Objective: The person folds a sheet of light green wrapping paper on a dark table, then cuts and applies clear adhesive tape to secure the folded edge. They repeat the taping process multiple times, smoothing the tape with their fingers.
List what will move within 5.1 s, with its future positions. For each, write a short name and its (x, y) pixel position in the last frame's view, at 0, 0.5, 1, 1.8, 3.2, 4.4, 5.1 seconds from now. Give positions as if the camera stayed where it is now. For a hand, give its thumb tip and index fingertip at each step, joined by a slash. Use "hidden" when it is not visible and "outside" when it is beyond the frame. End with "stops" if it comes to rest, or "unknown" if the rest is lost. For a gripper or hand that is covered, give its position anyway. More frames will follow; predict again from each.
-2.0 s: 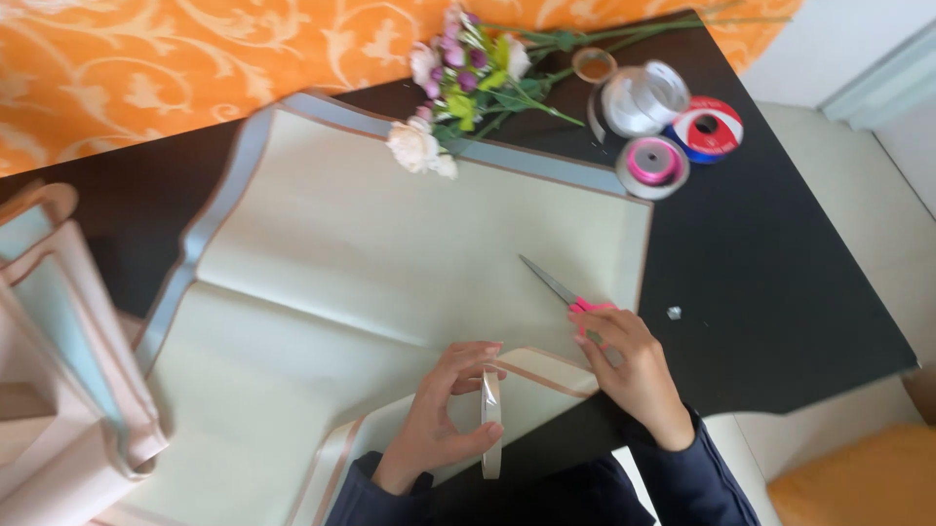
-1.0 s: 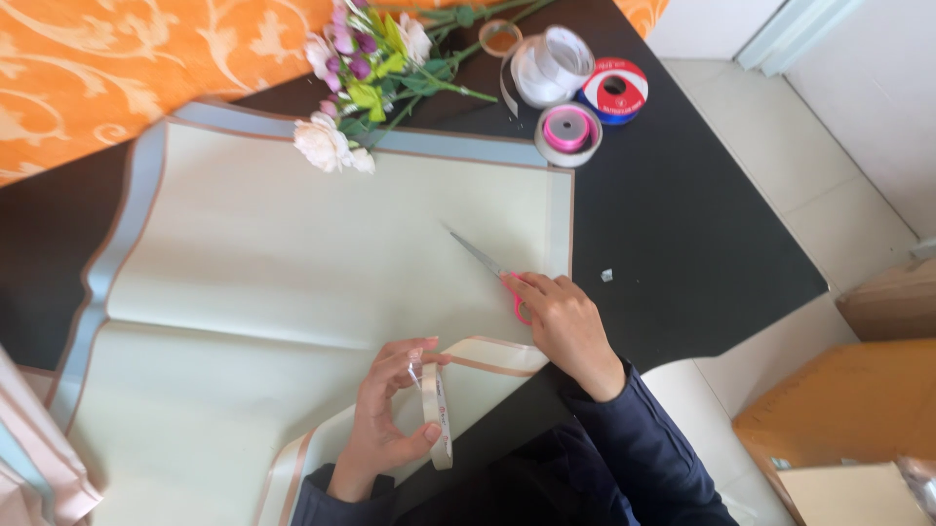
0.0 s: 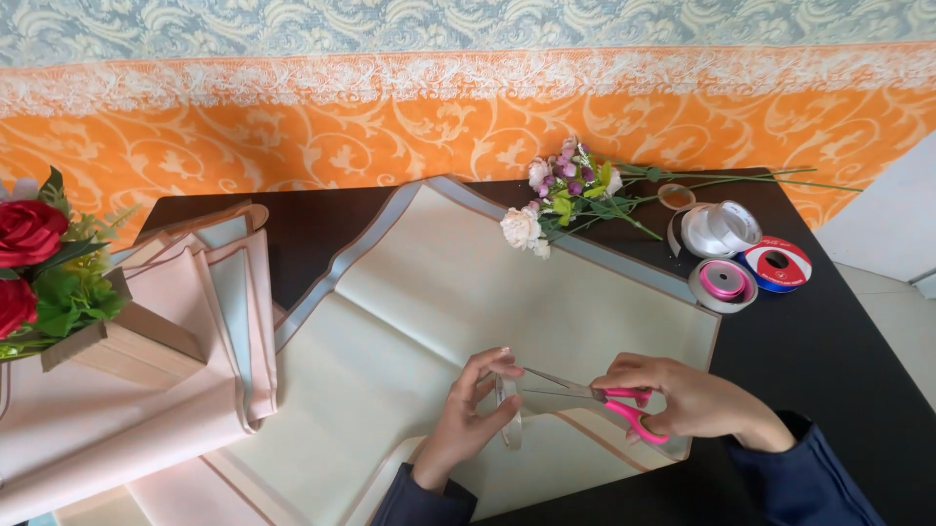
pink-handled scissors: (597, 394) (595, 392) (599, 396) (587, 389) (574, 356) (560, 366) (558, 357)
narrow roll of clear tape: (509, 411) (514, 418) (513, 414) (515, 415) (510, 409) (522, 416) (539, 423)
small piece of clear tape: hidden hidden hidden hidden (502, 345) (511, 343) (523, 353)
left hand: (517, 397)/(509, 353) (519, 406)/(511, 354) (523, 406)/(520, 352) (526, 406)/(523, 353) (522, 401)/(505, 341) (529, 399)/(513, 341) (541, 416)/(526, 345)
right hand: (639, 425)/(584, 396) (633, 416)/(579, 393) (634, 421)/(588, 402) (627, 393)/(572, 387) (610, 357)/(559, 351) (592, 383)/(579, 376) (539, 399)/(527, 384)

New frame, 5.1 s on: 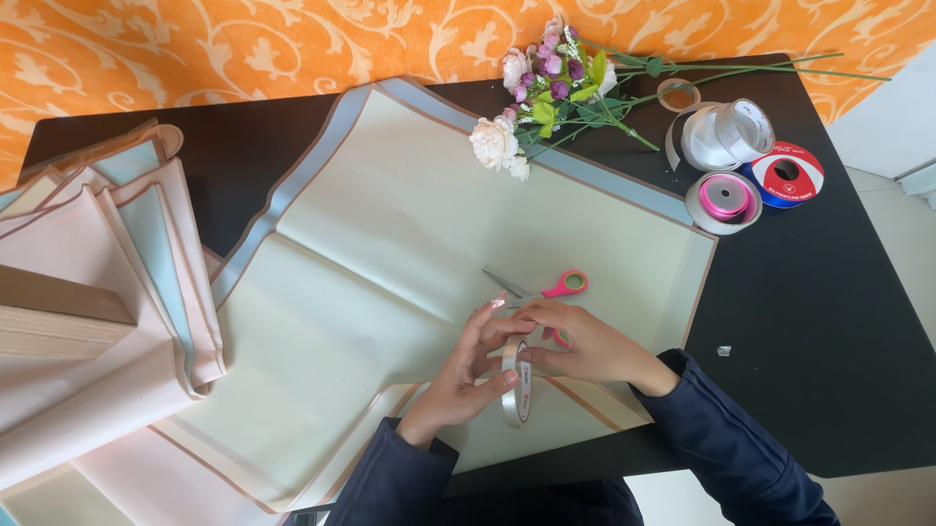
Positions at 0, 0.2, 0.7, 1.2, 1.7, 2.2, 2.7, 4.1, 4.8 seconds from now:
narrow roll of clear tape: (516, 380) (522, 374) (536, 313) (544, 298) stops
small piece of clear tape: (497, 304) (498, 303) (507, 295) (533, 296) (528, 288) (528, 299) (530, 306) stops
left hand: (518, 375)/(501, 295) (520, 372)/(505, 295) (495, 343)/(504, 297) (471, 312)/(539, 293) (489, 312)/(533, 286) (520, 320)/(527, 294) (520, 319)/(531, 303) (529, 329)/(539, 309) (524, 327)/(535, 307)
right hand: (516, 354)/(503, 336) (515, 345)/(507, 332) (548, 288)/(555, 300) (555, 300)/(548, 295) (536, 319)/(539, 318) (534, 323)/(536, 320) (533, 329)/(547, 317) (542, 315)/(534, 295) (538, 308)/(537, 312)

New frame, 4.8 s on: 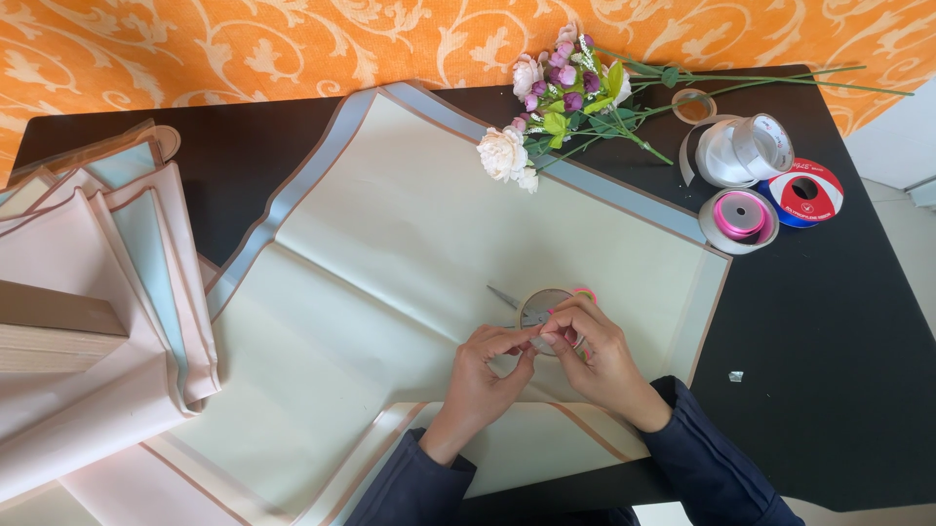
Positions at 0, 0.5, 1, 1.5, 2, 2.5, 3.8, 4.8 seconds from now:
left hand: (532, 351)/(544, 331) (526, 351)/(533, 320) (524, 348)/(530, 337) (523, 341)/(528, 332) (530, 347)/(531, 340) stops
right hand: (547, 332)/(545, 337) (537, 350)/(535, 331) (539, 344)/(541, 332) (535, 348)/(536, 328) (532, 347)/(532, 326) (544, 337)/(530, 328) (534, 340)/(532, 337) (536, 344)/(528, 336)

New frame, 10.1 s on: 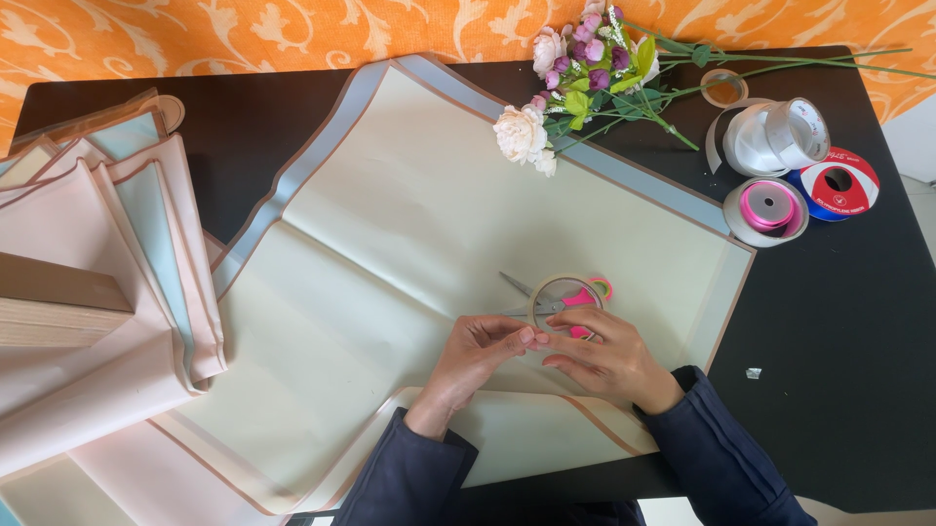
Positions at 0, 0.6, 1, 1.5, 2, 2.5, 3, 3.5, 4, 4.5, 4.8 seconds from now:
small piece of clear tape: (537, 339) (541, 343) (537, 336) (542, 329) (549, 329) (550, 335) (541, 337) (535, 326) (545, 327) stops
left hand: (540, 332)/(544, 331) (545, 348)/(542, 335) (540, 343)/(539, 332) (544, 335)/(542, 317) (549, 342)/(549, 316) (523, 320)/(518, 282) (540, 332)/(537, 334) (526, 321)/(528, 323) (535, 324)/(543, 320) (538, 329)/(549, 322) (538, 330)/(550, 327)
right hand: (547, 353)/(540, 338) (552, 360)/(541, 339) (546, 364)/(536, 336) (548, 343)/(539, 326) (555, 333)/(549, 325) (553, 334)/(553, 330) (545, 344)/(542, 337) (548, 345)/(543, 328) (553, 339)/(555, 319) (556, 330)/(556, 322) (555, 328)/(553, 311)

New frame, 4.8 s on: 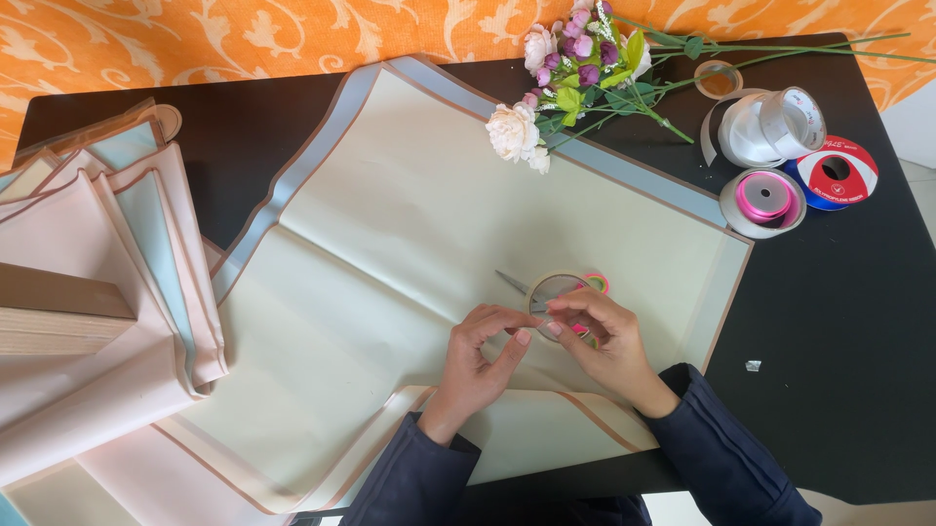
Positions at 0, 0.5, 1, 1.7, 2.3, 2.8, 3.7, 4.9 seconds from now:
small piece of clear tape: (544, 321) (552, 322) (527, 409) (518, 460) (492, 408) (518, 461) (565, 499) outside
left hand: (530, 327)/(542, 324) (515, 319)/(519, 288) (495, 393)/(487, 356) (463, 492)/(464, 482) (449, 436)/(443, 434) (450, 517)/(433, 486) outside outside
right hand: (549, 325)/(546, 309) (553, 325)/(555, 328) (549, 456)/(530, 410) (540, 490)/(516, 465) (518, 433)/(497, 409) (549, 501)/(524, 463) outside/(566, 495) outside

